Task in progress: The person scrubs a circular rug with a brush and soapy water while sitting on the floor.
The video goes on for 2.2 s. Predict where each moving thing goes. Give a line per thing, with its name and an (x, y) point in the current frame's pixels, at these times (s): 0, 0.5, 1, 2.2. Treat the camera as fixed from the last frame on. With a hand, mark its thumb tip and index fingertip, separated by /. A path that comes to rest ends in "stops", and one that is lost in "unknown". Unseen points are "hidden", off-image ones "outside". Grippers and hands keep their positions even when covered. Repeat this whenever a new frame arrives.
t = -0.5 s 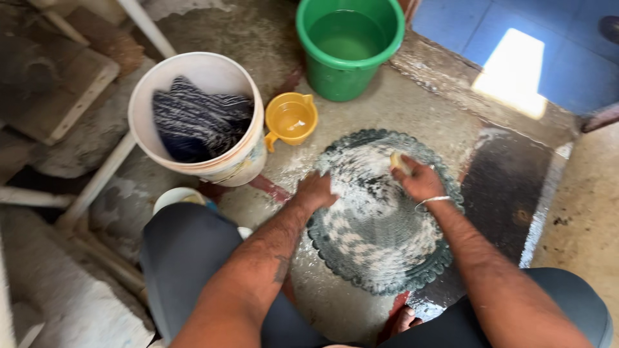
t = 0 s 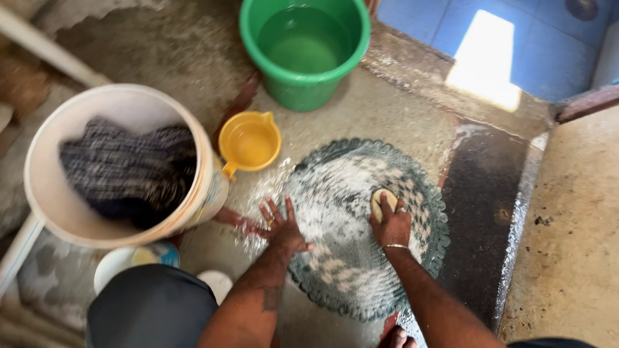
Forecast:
pale yellow scrub brush: (383, 203) (372, 216) (347, 206) (374, 158)
left hand: (314, 246)/(283, 196) (311, 245)/(281, 194) (298, 255)/(278, 197) (305, 250)/(280, 193)
right hand: (369, 218)/(383, 193) (360, 233)/(372, 207) (330, 213)/(337, 194) (359, 168)/(364, 159)

